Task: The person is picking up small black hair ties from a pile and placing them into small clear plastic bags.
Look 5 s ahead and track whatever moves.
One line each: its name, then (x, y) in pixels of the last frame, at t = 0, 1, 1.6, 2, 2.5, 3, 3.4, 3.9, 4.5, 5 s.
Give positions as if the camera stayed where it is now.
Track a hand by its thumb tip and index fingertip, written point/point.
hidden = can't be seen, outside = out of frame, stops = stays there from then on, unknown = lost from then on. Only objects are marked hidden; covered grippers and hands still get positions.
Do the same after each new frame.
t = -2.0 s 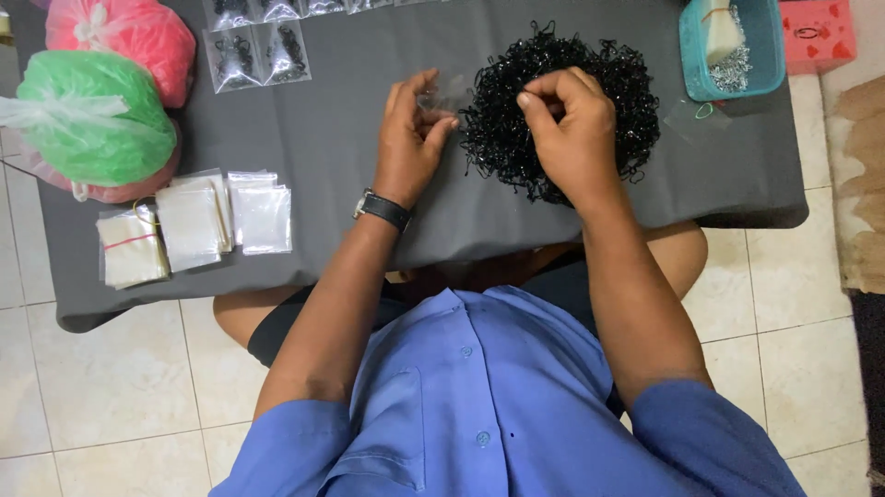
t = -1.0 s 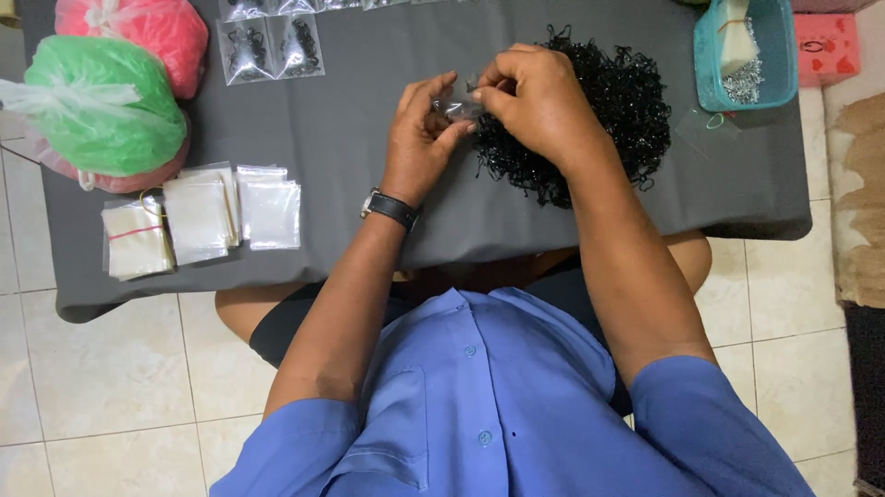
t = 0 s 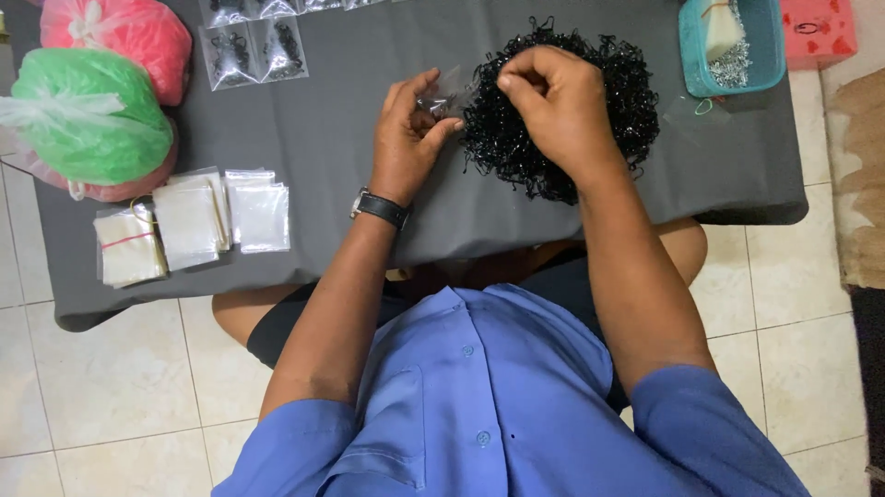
right hand: (504, 77)/(502, 81) (468, 64)/(459, 65) (495, 78)/(494, 72) (486, 73)/(485, 76) (509, 101)/(508, 97) (477, 80)/(471, 78) (471, 86)/(469, 75) (472, 77)/(463, 63) (500, 52)/(489, 38) (537, 86)/(540, 87)

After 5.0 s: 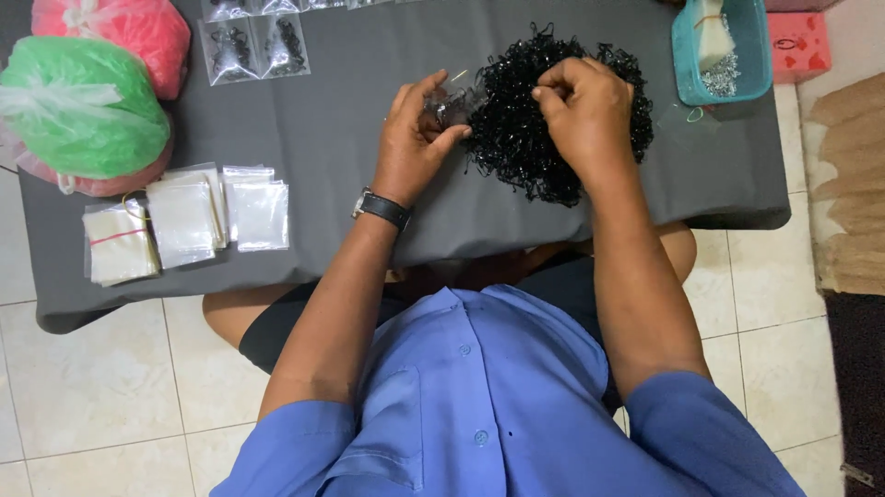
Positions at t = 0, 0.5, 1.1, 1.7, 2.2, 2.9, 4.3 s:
right hand: (539, 90)/(543, 91) (477, 81)/(475, 82) (472, 97)/(466, 77) (470, 299)/(440, 278) (447, 314)/(420, 288) (595, 200)/(649, 158) (500, 94)/(498, 87)

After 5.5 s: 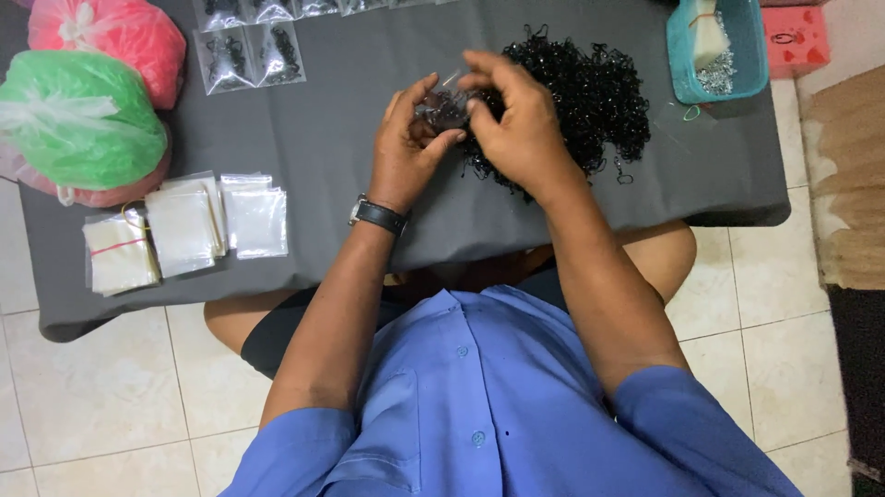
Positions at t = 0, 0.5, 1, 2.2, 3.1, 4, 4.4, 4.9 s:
small clear plastic bag: (444, 106) (455, 106) (430, 99) (457, 119) (448, 120) (447, 123) (445, 123) (429, 116)
left hand: (461, 133)/(435, 79) (452, 134)/(445, 103) (446, 130)/(435, 97) (454, 139)/(453, 115) (450, 137)/(448, 107) (453, 146)/(455, 109) (451, 145)/(451, 106) (419, 109)/(432, 100)
right hand: (476, 104)/(468, 54) (491, 93)/(476, 56) (513, 95)/(511, 76) (480, 82)/(469, 62) (502, 87)/(495, 61) (497, 80)/(502, 60) (475, 79)/(461, 64) (476, 118)/(464, 103)

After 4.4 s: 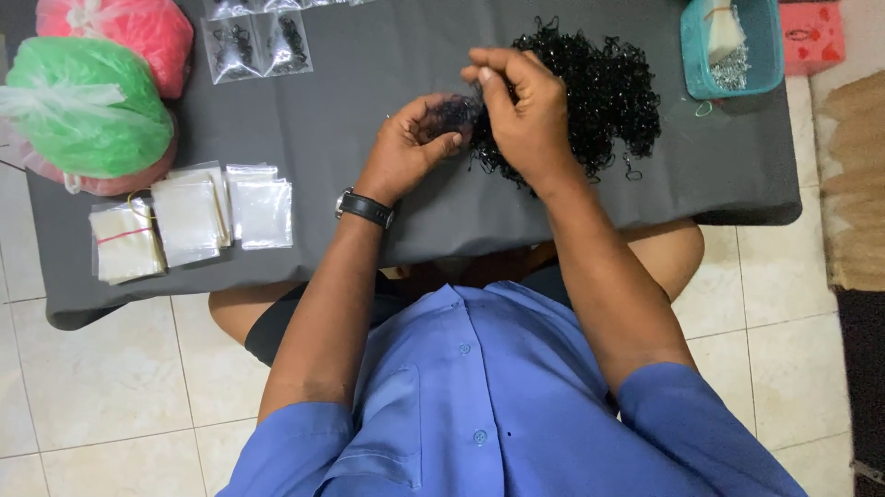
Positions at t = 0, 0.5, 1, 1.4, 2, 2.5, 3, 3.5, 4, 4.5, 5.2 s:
small clear plastic bag: (454, 116) (437, 108) (328, 42) (332, 34) stops
small clear plastic bag: (264, 214) (264, 214) (264, 214) (264, 214) (264, 214) (264, 214) (264, 214) (264, 207) (296, 191) (459, 157) (462, 151)
left hand: (460, 138)/(460, 99) (428, 101)/(441, 93) (322, 32)/outside (382, 93)/(366, 58) (374, 92)/(360, 52) (336, 158)/(323, 130) (285, 217)/(275, 203) (249, 212)/(247, 202) (306, 177)/(289, 150) (432, 142)/(432, 127) (457, 145)/(439, 114)
right hand: (486, 71)/(472, 55) (486, 111)/(473, 95) (454, 182)/(445, 168) (427, 182)/(409, 155) (481, 155)/(489, 123) (559, 103)/(561, 78) (535, 129)/(535, 112) (551, 140)/(549, 119) (540, 191)/(524, 184) (498, 161)/(488, 138) (465, 131)/(465, 129)

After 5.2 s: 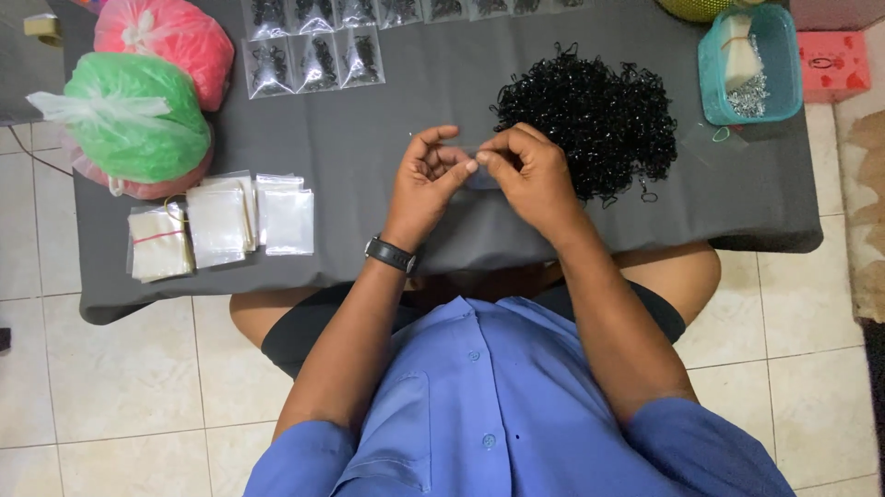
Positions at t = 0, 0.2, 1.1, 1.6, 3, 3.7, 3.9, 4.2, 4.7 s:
small clear plastic bag: (478, 170) (481, 175) (479, 154) (464, 115) (458, 125) (463, 120) stops
left hand: (474, 163)/(457, 133) (475, 165)/(470, 158) (472, 150)/(463, 136) (453, 117)/(450, 111) (483, 154)/(454, 88) (467, 144)/(446, 90) (472, 146)/(453, 93) (470, 147)/(446, 90) (473, 147)/(454, 97)
right hand: (482, 151)/(482, 149) (477, 149)/(484, 161) (489, 137)/(493, 138) (477, 112)/(486, 100) (484, 133)/(464, 115) (538, 112)/(543, 112) (522, 100)/(522, 101) (487, 106)/(486, 102) (488, 106)/(481, 97)

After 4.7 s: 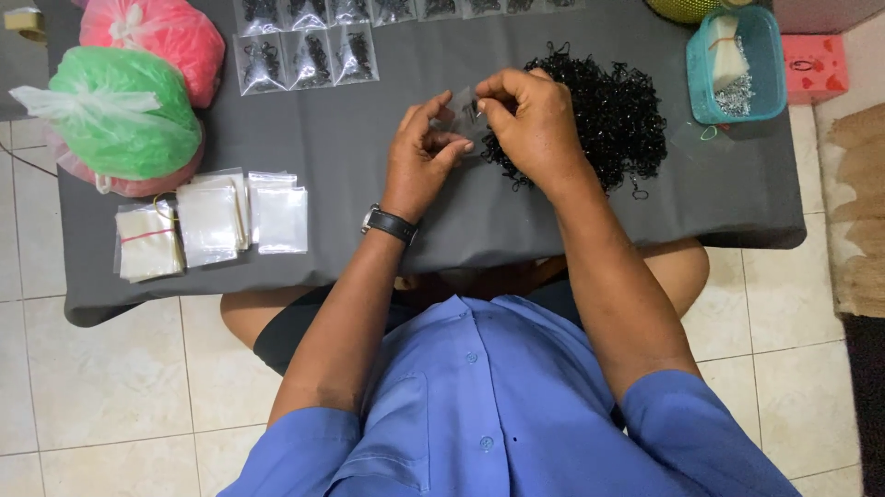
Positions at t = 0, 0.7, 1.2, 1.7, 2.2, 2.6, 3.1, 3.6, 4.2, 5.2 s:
right hand: (483, 102)/(477, 93) (534, 113)/(534, 109) (504, 88)/(507, 87) (507, 84)/(499, 74) (572, 126)/(576, 123) (558, 113)/(564, 109) (506, 98)/(505, 95) (491, 107)/(488, 92) (543, 112)/(543, 106) (486, 96)/(479, 83)

